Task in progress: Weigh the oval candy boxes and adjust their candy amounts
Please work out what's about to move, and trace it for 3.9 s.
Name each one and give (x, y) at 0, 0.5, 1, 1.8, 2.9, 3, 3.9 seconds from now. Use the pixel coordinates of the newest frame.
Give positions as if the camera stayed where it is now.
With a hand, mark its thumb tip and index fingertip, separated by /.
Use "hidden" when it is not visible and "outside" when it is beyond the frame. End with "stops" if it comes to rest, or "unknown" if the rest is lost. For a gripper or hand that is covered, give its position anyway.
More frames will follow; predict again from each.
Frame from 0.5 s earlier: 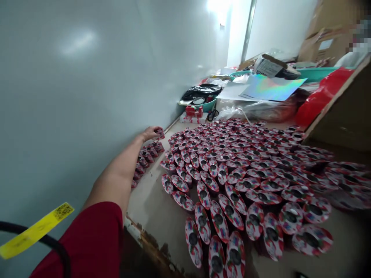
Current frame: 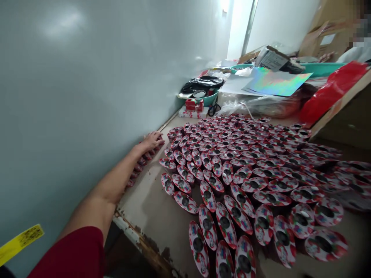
oval red and pink candy box: (283, 241) (283, 241) (282, 251) outside outside outside outside
left hand: (164, 139)/(163, 134) (223, 256)/(234, 253) outside (280, 269)/(271, 236) outside outside unknown

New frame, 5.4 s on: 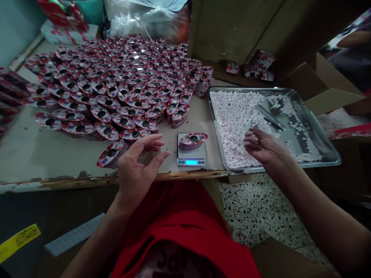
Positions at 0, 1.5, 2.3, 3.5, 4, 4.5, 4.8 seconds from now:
oval red and pink candy box: (192, 141) (192, 141) (192, 141) (199, 139) outside outside outside
oval red and pink candy box: (112, 154) (112, 154) (112, 154) (112, 154) (112, 154) (112, 154) (158, 161)
left hand: (167, 152)/(161, 137) (171, 155)/(167, 138) (178, 155)/(177, 135) (203, 146)/(203, 136) outside (103, 172)/(80, 150) (154, 167)/(152, 154)
right hand: (243, 127)/(252, 132) (247, 134)/(251, 128) (190, 140)/(192, 135) unknown

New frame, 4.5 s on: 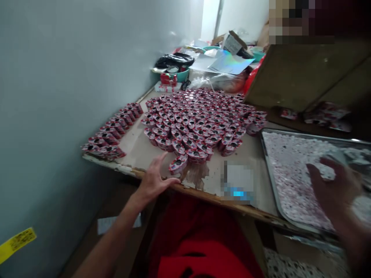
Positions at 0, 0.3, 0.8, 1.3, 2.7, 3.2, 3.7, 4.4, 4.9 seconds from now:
oval red and pink candy box: (179, 164) (213, 177) (242, 170) (242, 170) (122, 142) (134, 145) (149, 148) stops
oval red and pink candy box: (197, 155) (197, 155) (197, 155) (197, 155) (193, 154) (238, 173) (239, 173) (239, 173) (275, 158)
left hand: (170, 172)/(163, 154) (210, 181)/(210, 170) (212, 174)/(209, 160) (208, 174)/(211, 165) (128, 146)/(125, 142) unknown
right hand: (307, 163)/(314, 160) (314, 164)/(316, 162) (299, 187)/(290, 172) (307, 177)/(312, 182) (194, 158)/(195, 159) (245, 174)/(244, 178) (291, 194)/(295, 179) (305, 185)/(304, 189) (295, 168)/(293, 167)

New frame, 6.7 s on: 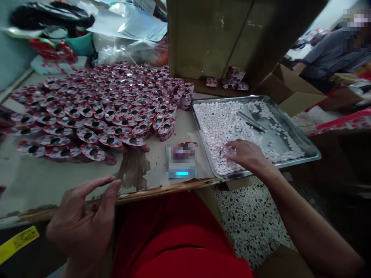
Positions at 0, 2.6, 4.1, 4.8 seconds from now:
oval red and pink candy box: (96, 154) (169, 153) (179, 155) (201, 139)
left hand: (116, 189)/(113, 174) outside (162, 166)/(151, 149) (195, 141)/(198, 135)
right hand: (227, 150)/(225, 147) (174, 152)/(175, 156) unknown

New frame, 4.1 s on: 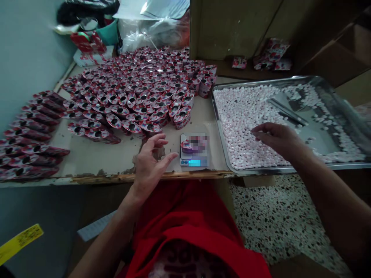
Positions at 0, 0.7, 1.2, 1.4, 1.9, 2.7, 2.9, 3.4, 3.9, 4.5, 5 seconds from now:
oval red and pink candy box: (193, 144) (218, 129) (242, 109) (232, 111) (194, 137) (194, 139) (194, 139) (195, 138) (232, 117) (194, 140) (195, 142)
handful of small white candies: hidden hidden (244, 121) (243, 122) (253, 131) (261, 134) (259, 128) (246, 130) (234, 131) (256, 131) (265, 138)
left hand: (176, 153)/(165, 136) (211, 131)/(215, 125) (238, 112)/(244, 113) (233, 114)/(231, 109) (195, 145)/(188, 134) (176, 145)/(172, 132) (176, 145)/(171, 133) (195, 144)/(191, 132) (230, 128)/(239, 125) (196, 147)/(189, 134) (164, 148)/(161, 139)

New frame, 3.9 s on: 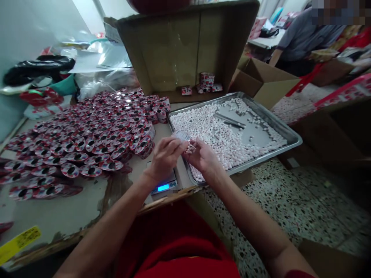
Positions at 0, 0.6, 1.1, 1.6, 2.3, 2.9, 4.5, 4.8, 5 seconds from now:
oval red and pink candy box: (181, 140) (157, 168) (158, 169) (158, 169) (158, 169) (158, 169) outside hidden hidden
handful of small white candies: (190, 149) (205, 146) (215, 149) (221, 149) hidden hidden hidden hidden hidden
left hand: (181, 150)/(188, 145) (158, 174)/(152, 163) (120, 188)/(117, 180) (130, 183)/(121, 172) (128, 188)/(117, 173) (131, 186)/(121, 170) outside unknown
right hand: (192, 140)/(191, 137) (201, 141)/(200, 134) (213, 145)/(212, 139) (213, 141)/(216, 142) (152, 167)/(157, 165) (170, 149)/(168, 146) unknown

